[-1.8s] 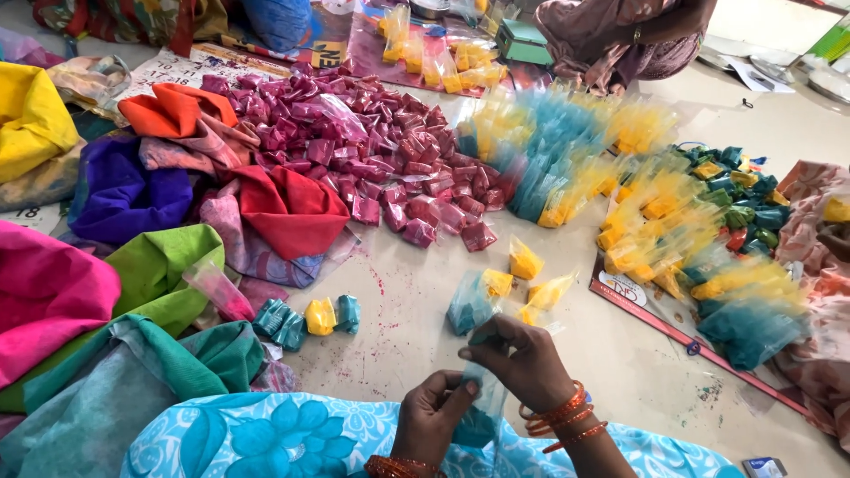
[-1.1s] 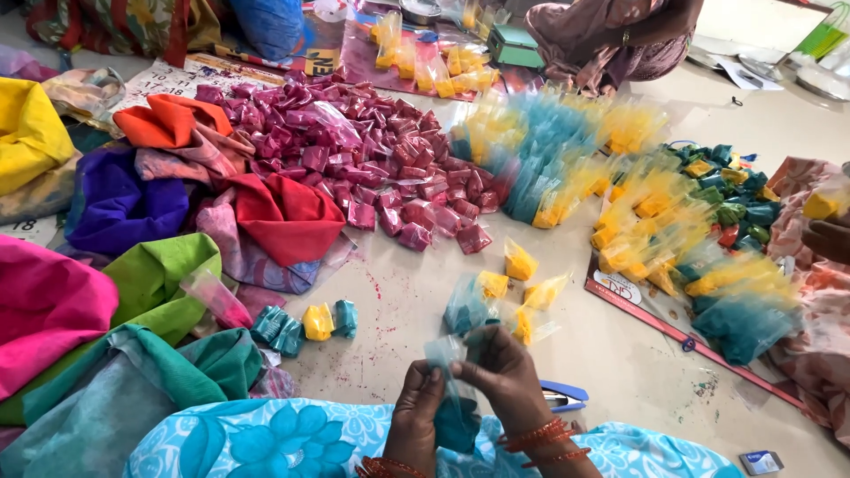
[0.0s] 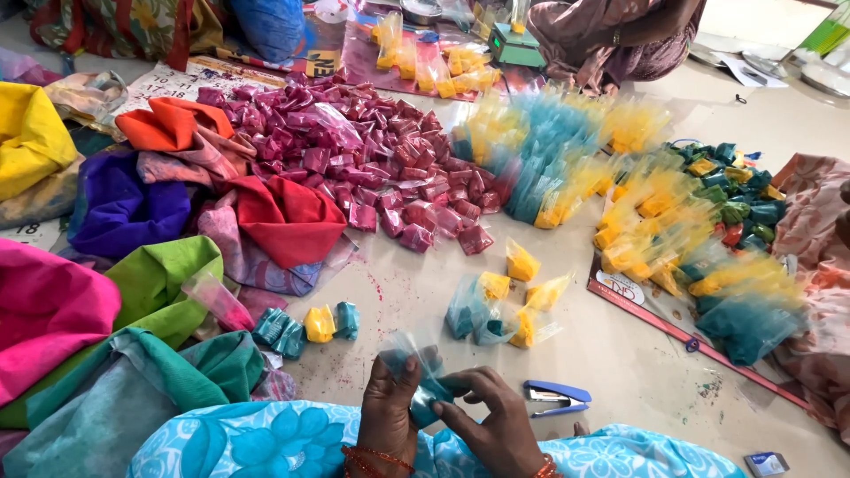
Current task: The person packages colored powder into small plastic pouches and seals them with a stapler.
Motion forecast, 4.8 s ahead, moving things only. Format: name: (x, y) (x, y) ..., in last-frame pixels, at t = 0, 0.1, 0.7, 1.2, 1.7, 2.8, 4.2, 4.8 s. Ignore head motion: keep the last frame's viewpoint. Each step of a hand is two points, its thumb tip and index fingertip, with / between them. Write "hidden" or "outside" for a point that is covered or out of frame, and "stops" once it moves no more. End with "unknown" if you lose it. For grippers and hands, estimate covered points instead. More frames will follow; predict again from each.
clear pouch of teal powder: (425, 394) (424, 396) (431, 384) (444, 376) (444, 384) (450, 386) (421, 379) (417, 377)
left hand: (412, 360)/(413, 349) (413, 361)/(416, 351) (448, 380)/(442, 373) (442, 385)/(431, 375) (419, 364)/(432, 369) (443, 380)/(437, 375) (399, 376)/(406, 365) (397, 375)/(407, 367)
right hand: (437, 409)/(446, 384) (438, 409)/(444, 389) (457, 370)/(459, 350) (468, 354)/(464, 344) (468, 361)/(463, 360) (474, 358)/(469, 357) (440, 381)/(439, 367) (440, 380)/(435, 369)

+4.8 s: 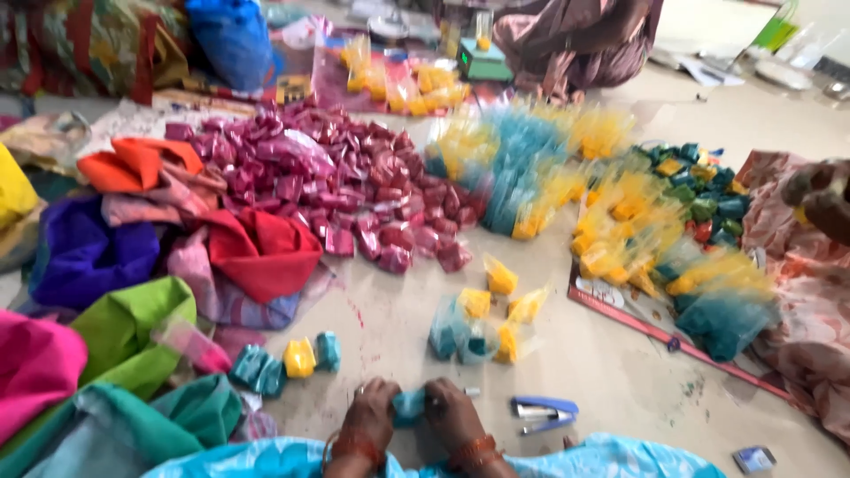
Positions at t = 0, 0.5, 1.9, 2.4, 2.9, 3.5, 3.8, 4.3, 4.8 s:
clear pouch of teal powder: (408, 404) (407, 414) (416, 427) (421, 431) (418, 406) (423, 423) stops
left hand: (387, 404)/(396, 394) (401, 403)/(390, 402) (411, 407)/(409, 408) (395, 400)/(407, 392) (408, 403)/(408, 399) (410, 404)/(411, 391) (405, 400)/(408, 396) (405, 405)/(407, 399) (400, 405)/(407, 401)
right hand: (431, 405)/(425, 394) (416, 409)/(424, 405) (423, 406)/(429, 407) (436, 407)/(428, 403) (438, 396)/(428, 387) (441, 404)/(439, 392) (440, 403)/(443, 399) (444, 412)/(440, 385) (440, 417)/(439, 409)

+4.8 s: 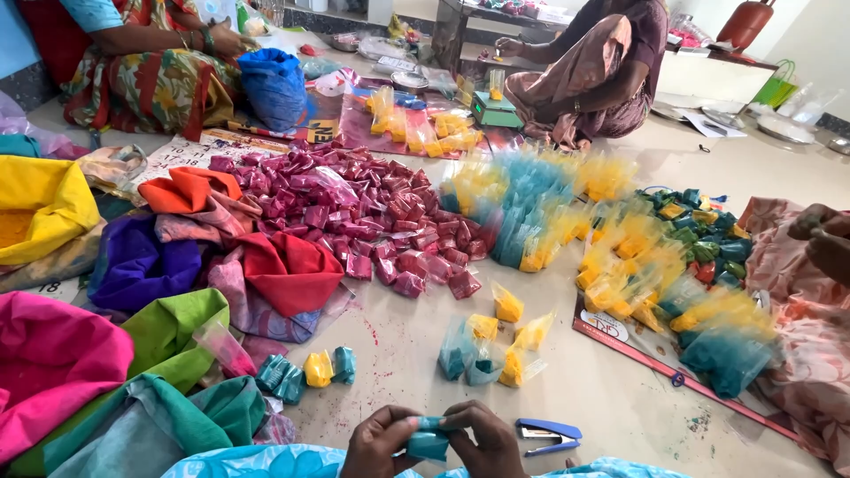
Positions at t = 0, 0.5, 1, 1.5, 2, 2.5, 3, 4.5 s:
clear pouch of teal powder: (428, 439) (425, 427) (433, 434) (428, 431) (429, 433) (431, 439) (430, 437) (318, 399)
blue stapler: (550, 436) (537, 433) (459, 428) (453, 425) (446, 430) (462, 436) (444, 431) (433, 437)
left hand: (411, 422)/(417, 418) (416, 423)/(416, 412) (426, 435)/(427, 427) (423, 432)/(422, 425) (425, 434)/(424, 433) (424, 438)/(423, 439) (422, 441)/(426, 437) (408, 412)/(421, 418)
right hand: (449, 433)/(448, 425) (540, 447)/(530, 410) (454, 448)/(451, 407) (448, 446)/(444, 411) (441, 441)/(446, 432) (469, 456)/(475, 417) (447, 450)/(443, 418) (429, 427)/(431, 413)

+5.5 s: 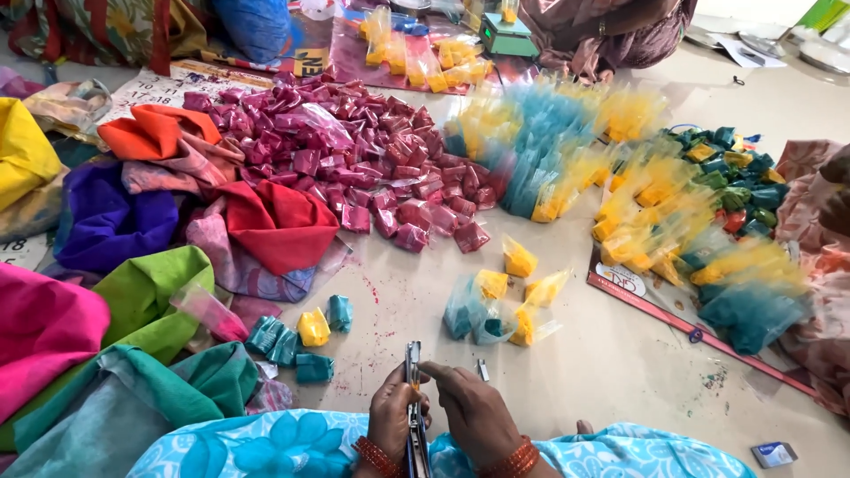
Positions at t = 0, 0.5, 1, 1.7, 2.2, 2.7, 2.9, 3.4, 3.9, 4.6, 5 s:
blue stapler: (416, 412) (415, 413) (414, 411) (424, 391) (508, 416) (527, 429) stops
clear pouch of teal powder: (491, 325) (491, 325) (491, 325) (491, 325) (491, 325) (486, 318) (449, 375) (432, 406) (433, 384) (444, 398) (443, 400)
left hand: (409, 384)/(424, 373) (412, 390)/(426, 368) (412, 393)/(426, 364) (385, 375)/(372, 363) unknown
right hand: (446, 391)/(428, 363) (436, 406)/(419, 378) (438, 416)/(421, 375) (419, 411)/(425, 369) (511, 429)/(518, 388) (519, 304)/(512, 295) (463, 361)/(467, 350) (476, 390)/(467, 379) (476, 362)/(476, 362) (478, 363)/(478, 367) (469, 366)/(474, 369)

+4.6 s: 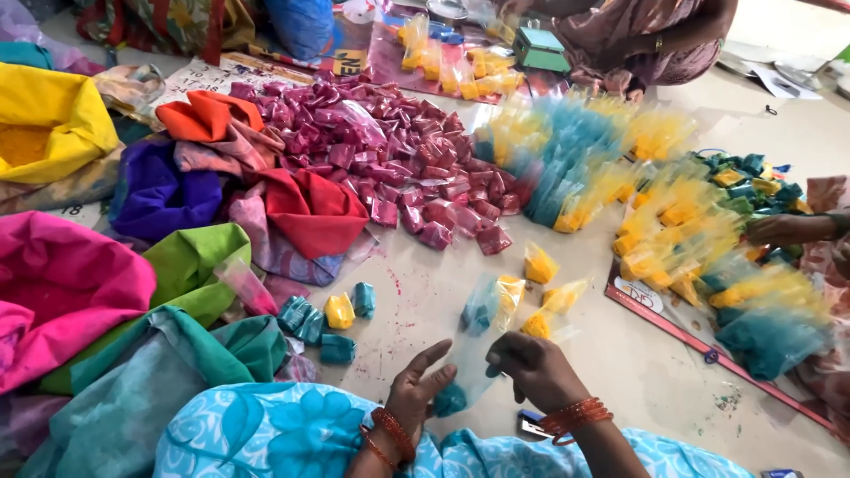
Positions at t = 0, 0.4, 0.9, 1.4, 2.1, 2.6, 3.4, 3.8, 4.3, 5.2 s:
clear pouch of teal powder: (456, 389) (455, 391) (461, 393) (463, 399) (453, 400) (448, 381) (474, 348) (457, 368) (451, 377) (460, 388)
left hand: (452, 371)/(449, 345) (465, 389)/(463, 358) (456, 376)/(467, 355) (451, 377)/(463, 353) (414, 374)/(420, 368) (410, 358)/(453, 371) (371, 361)/(393, 363) (367, 364)/(387, 368) (377, 362)/(400, 369) (446, 363)/(449, 350)
right hand: (492, 357)/(491, 362) (483, 360)/(487, 363) (495, 393)/(481, 367) (503, 401)/(488, 385) (458, 374)/(485, 368) (473, 374)/(471, 375) (494, 362)/(493, 349) (474, 365)/(469, 357) (469, 365)/(468, 368) (496, 396)/(489, 371)

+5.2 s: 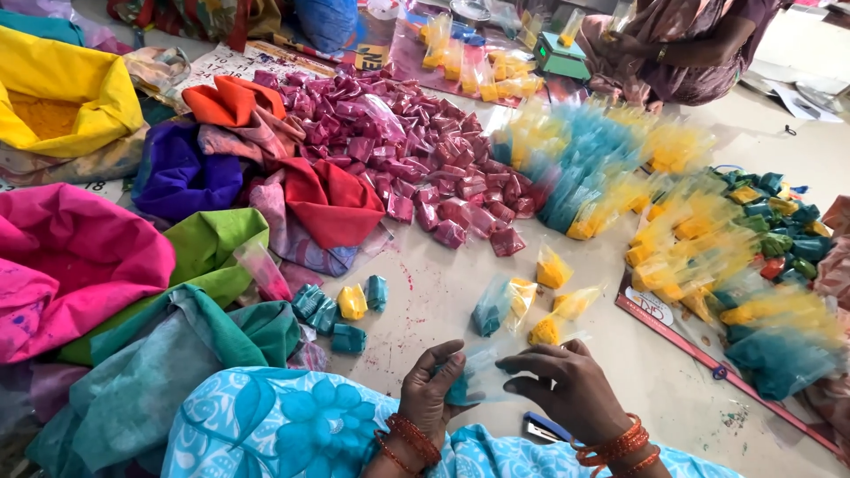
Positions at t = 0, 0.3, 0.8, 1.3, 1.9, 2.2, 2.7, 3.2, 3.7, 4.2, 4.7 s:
clear pouch of teal powder: (471, 382) (480, 391) (502, 405) (495, 399) (470, 385) (465, 399) (472, 405) (462, 387) (455, 377) (484, 361) (478, 362)
left hand: (459, 357)/(462, 345) (473, 369)/(477, 360) (489, 388)/(490, 383) (496, 378)/(502, 375) (463, 361)/(470, 352) (448, 353)/(468, 343) (467, 369)/(482, 364) (464, 366)/(469, 359) (460, 362)/(463, 355) (478, 376)/(461, 364) (469, 365)/(462, 362)
right hand: (508, 392)/(503, 367) (520, 371)/(514, 362) (518, 360)/(523, 347) (495, 347)/(506, 335) (489, 384)/(501, 371) (500, 386)/(500, 367) (532, 341)/(542, 332) (490, 384)/(498, 371) (493, 391)/(487, 383) (499, 366)/(496, 360) (492, 368)/(493, 365)

